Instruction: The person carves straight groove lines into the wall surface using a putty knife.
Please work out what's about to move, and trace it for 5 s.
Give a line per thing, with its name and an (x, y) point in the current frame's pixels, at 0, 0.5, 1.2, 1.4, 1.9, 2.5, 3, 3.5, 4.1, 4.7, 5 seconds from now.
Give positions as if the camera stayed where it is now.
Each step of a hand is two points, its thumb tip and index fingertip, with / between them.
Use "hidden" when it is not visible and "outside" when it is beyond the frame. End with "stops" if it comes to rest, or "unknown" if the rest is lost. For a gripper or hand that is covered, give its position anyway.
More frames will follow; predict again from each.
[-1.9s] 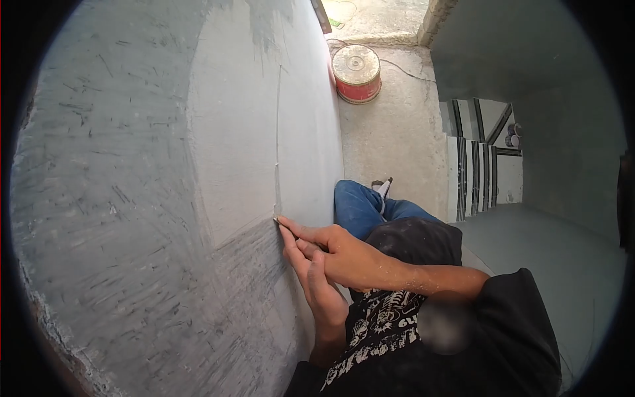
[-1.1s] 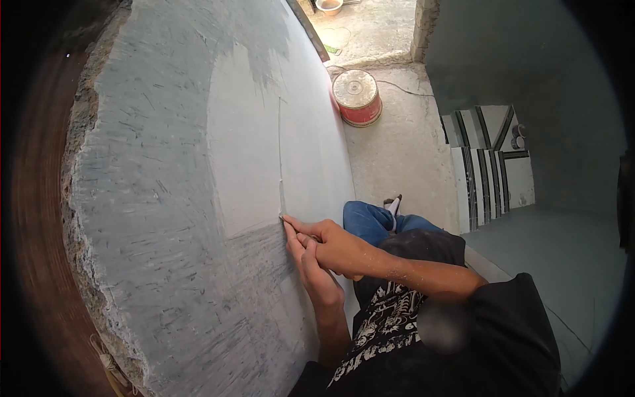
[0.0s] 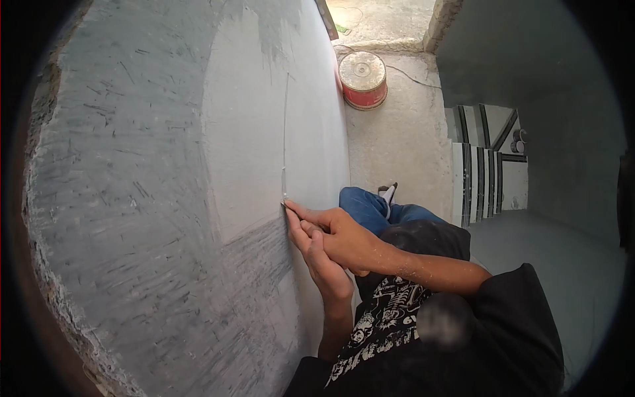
putty knife with wooden handle: (309, 225) (308, 224) (311, 224) (309, 219) (310, 213) (309, 217) (309, 216) (308, 212) (308, 213) (308, 203) (334, 195)
left hand: (315, 234)/(293, 207) (312, 227)/(293, 202) (312, 226)/(292, 202) (309, 224)/(290, 200) (310, 220)/(290, 197) (312, 222)/(288, 199) (311, 221)/(289, 195) (309, 215)/(289, 190) (307, 215)/(287, 193) (304, 207)/(289, 181) (336, 211)/(300, 185)
right hand: (305, 228)/(289, 208) (304, 227)/(290, 209) (304, 226)/(288, 204) (307, 225)/(288, 200) (306, 217)/(288, 196) (307, 224)/(289, 202) (306, 218)/(288, 196) (303, 213)/(288, 191) (303, 211)/(285, 189) (305, 210)/(289, 189) (328, 194)/(316, 174)

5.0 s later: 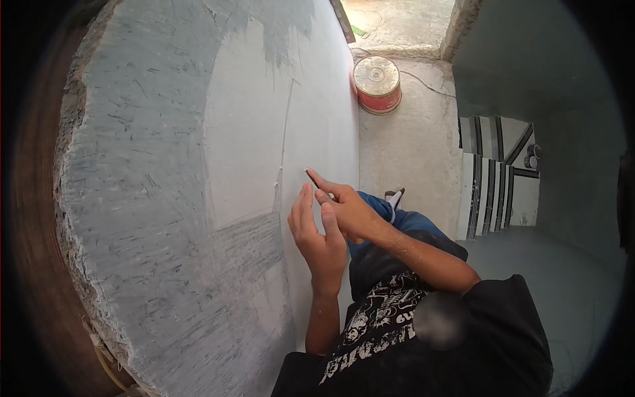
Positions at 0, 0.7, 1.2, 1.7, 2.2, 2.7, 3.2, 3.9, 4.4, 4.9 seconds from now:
putty knife with wooden handle: (325, 196) (381, 201) (321, 238) (302, 245) (301, 240) (299, 241) (297, 241) (299, 233) (299, 219) (304, 224)
left hand: (322, 211)/(291, 185) (341, 196)/(342, 182) (319, 233)/(302, 213) (305, 245)/(277, 225) (306, 243)/(279, 220) (301, 245)/(278, 219) (300, 244)/(278, 218) (304, 238)/(279, 213) (304, 224)/(282, 197) (306, 227)/(284, 203)
right hand: (319, 195)/(311, 175) (366, 178)/(370, 185) (303, 213)/(305, 230) (280, 214)/(290, 241) (282, 211)/(291, 234) (280, 213)/(284, 236) (280, 212)/(284, 234) (281, 207)/(287, 227) (284, 190)/(285, 209) (287, 195)/(292, 218)

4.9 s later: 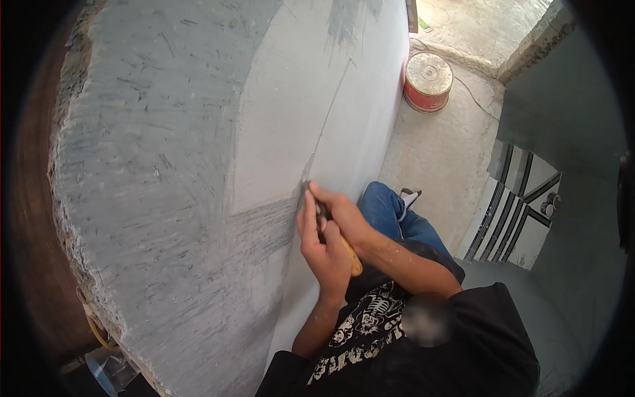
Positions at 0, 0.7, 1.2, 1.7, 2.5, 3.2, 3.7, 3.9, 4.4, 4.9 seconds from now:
putty knife with wooden handle: (323, 218) (450, 191) (409, 202) (383, 145) (373, 220) (327, 209) (320, 209) stops
left hand: (325, 223)/(308, 192) (392, 249)/(385, 219) (340, 295)/(323, 280) (349, 334)/(333, 326) (357, 215)/(364, 198) (311, 208)/(318, 198) stops
right hand: (314, 183)/(312, 208) (450, 178)/(449, 180) (400, 206)/(400, 196) (387, 160)/(369, 141) (376, 228)/(373, 227) (313, 198)/(322, 206) (307, 199)/(323, 206) stops

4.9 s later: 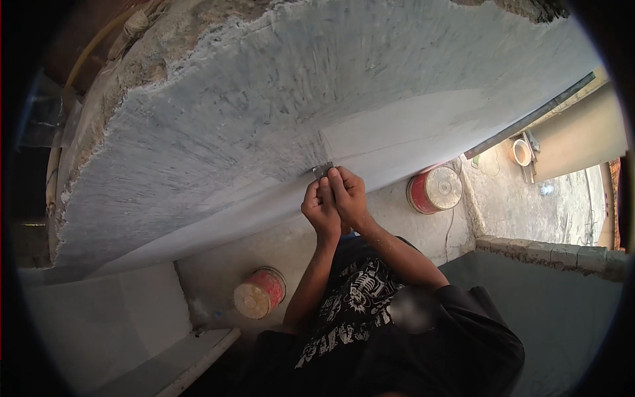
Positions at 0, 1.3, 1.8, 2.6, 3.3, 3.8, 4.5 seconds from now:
left hand: (322, 181)/(328, 180) (320, 176)/(327, 177) (320, 174)/(326, 177) (321, 170)/(328, 175) (325, 172)/(332, 177) (325, 170)/(332, 176) (320, 166)/(331, 176)

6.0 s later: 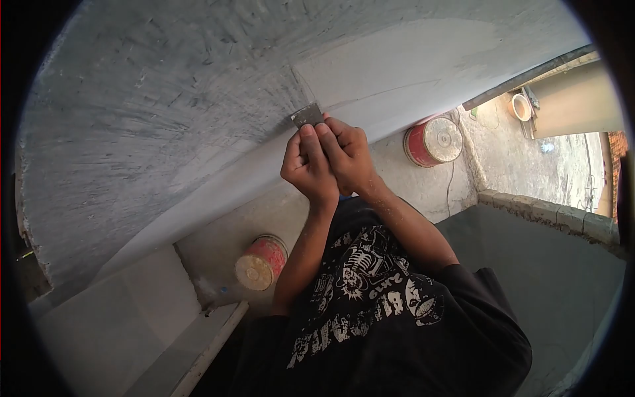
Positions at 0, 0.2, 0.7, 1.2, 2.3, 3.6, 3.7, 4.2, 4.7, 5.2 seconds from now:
left hand: (305, 128)/(316, 126) (305, 129)/(316, 129) (301, 131)/(312, 130) (299, 123)/(310, 124) (307, 125)/(317, 125) (297, 115)/(313, 116) (301, 123)/(314, 125) (294, 115)/(312, 120) (304, 119)/(317, 121) (302, 120)/(316, 121)
right hand: (318, 128)/(319, 140) (316, 130)/(319, 144) (313, 130)/(316, 148) (312, 121)/(313, 140) (319, 122)/(320, 141) (313, 115)/(312, 138) (315, 119)/(313, 140) (312, 111)/(309, 134) (316, 119)/(308, 136) (316, 118)/(313, 141)

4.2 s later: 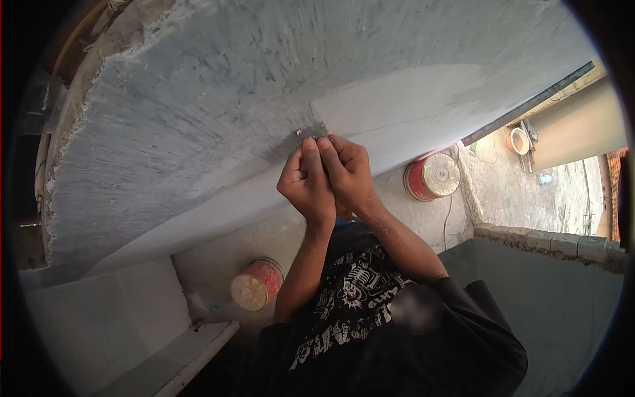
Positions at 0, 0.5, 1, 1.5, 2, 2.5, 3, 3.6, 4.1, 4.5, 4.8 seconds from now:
putty knife with wooden handle: (319, 149) (323, 157) (322, 150) (321, 153) (318, 154) (318, 149) (315, 144) (305, 124) (313, 140) stops
left hand: (306, 142)/(321, 147) (314, 146)/(324, 149) (313, 146)/(323, 148) (310, 145)/(322, 149) (310, 146)/(322, 153) (306, 141)/(322, 147) (306, 138)/(320, 142) (296, 132)/(312, 135) (301, 135)/(317, 139) (303, 137)/(317, 142) (301, 131)/(316, 135)
right hand: (321, 140)/(317, 159) (324, 147)/(316, 161) (324, 146)/(320, 165) (323, 144)/(319, 160) (322, 148)/(319, 167) (319, 138)/(316, 156) (318, 137)/(313, 158) (311, 131)/(305, 152) (314, 134)/(311, 155) (316, 136)/(312, 157) (316, 130)/(309, 153)

